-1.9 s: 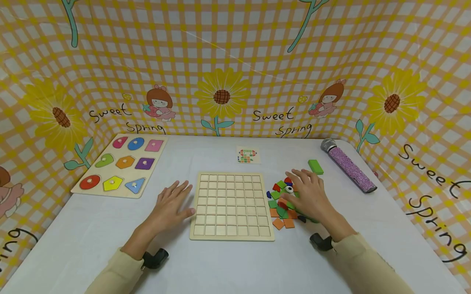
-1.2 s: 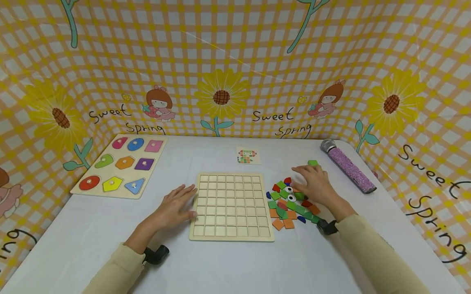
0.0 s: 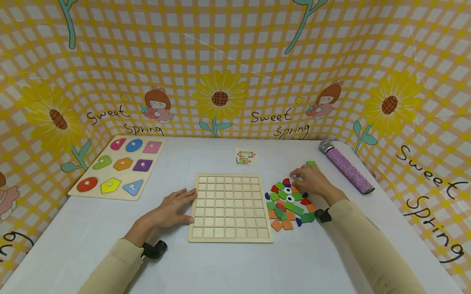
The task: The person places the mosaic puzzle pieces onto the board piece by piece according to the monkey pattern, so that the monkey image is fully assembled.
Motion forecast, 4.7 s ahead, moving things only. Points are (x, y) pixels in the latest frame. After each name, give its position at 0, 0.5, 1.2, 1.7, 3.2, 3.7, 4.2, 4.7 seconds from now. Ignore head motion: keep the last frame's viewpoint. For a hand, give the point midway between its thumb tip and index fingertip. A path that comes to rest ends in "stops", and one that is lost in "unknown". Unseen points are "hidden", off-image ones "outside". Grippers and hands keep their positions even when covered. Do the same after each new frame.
red quarter-circle tile: (286, 181) (286, 181) (286, 181) (288, 180) (215, 184) (212, 187) stops
right hand: (302, 179) (300, 181) (300, 181) (301, 180) (230, 184) (226, 186) (226, 186) (238, 182)

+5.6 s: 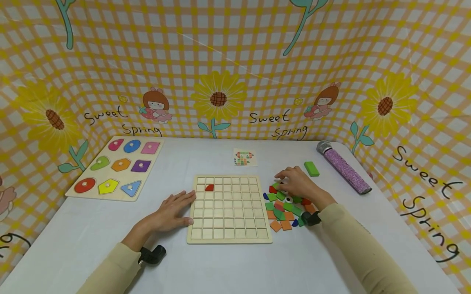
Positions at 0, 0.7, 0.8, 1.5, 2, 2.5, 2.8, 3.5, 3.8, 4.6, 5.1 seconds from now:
light green square tile: (277, 186) (277, 186) (277, 186) (277, 186) (259, 182) (230, 185) (221, 186) stops
right hand: (288, 182) (290, 185) (289, 185) (290, 186) (273, 183) (245, 185) (236, 185) (233, 188) (235, 186) (285, 189) (292, 193)

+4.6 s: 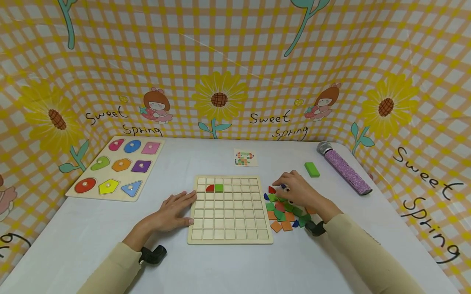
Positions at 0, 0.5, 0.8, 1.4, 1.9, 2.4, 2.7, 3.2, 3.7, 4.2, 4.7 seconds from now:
light green square tile: (282, 197) (282, 197) (282, 197) (282, 198) (269, 196) (239, 191) (229, 188) stops
right hand: (285, 189) (293, 194) (294, 196) (294, 196) (281, 194) (253, 190) (244, 188) (242, 188) (242, 187) (259, 186) (283, 192)

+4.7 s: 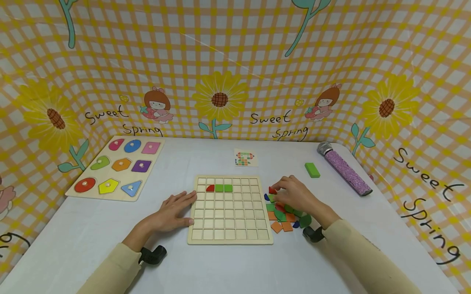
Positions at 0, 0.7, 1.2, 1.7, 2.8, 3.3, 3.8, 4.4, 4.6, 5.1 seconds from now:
light green square tile: (272, 198) (272, 197) (273, 197) (271, 196) (251, 190) (237, 186) stops
right hand: (284, 193) (281, 196) (284, 197) (284, 196) (266, 189) (252, 186) (252, 187) (252, 187) (257, 183) (282, 185)

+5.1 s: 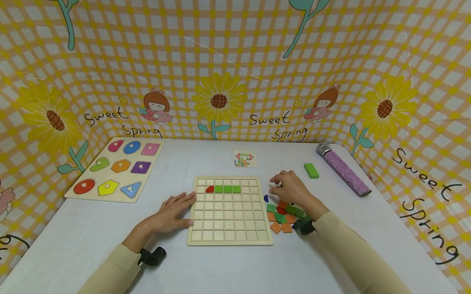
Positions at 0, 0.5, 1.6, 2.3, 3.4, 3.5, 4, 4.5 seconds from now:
red quarter-circle tile: hidden (278, 190) (275, 190) (248, 187) (244, 187) stops
right hand: (281, 185) (289, 190) (285, 191) (259, 187) (254, 189) (254, 189) (261, 185) (277, 193)

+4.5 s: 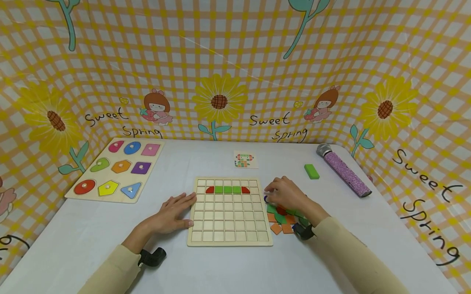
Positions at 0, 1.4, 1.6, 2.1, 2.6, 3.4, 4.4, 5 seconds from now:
blue semicircle tile: (266, 198) (266, 197) (263, 196) (228, 197) (206, 195) (201, 196) stops
right hand: (277, 194) (278, 197) (274, 195) (241, 197) (220, 195) (216, 196) (226, 194) (275, 194)

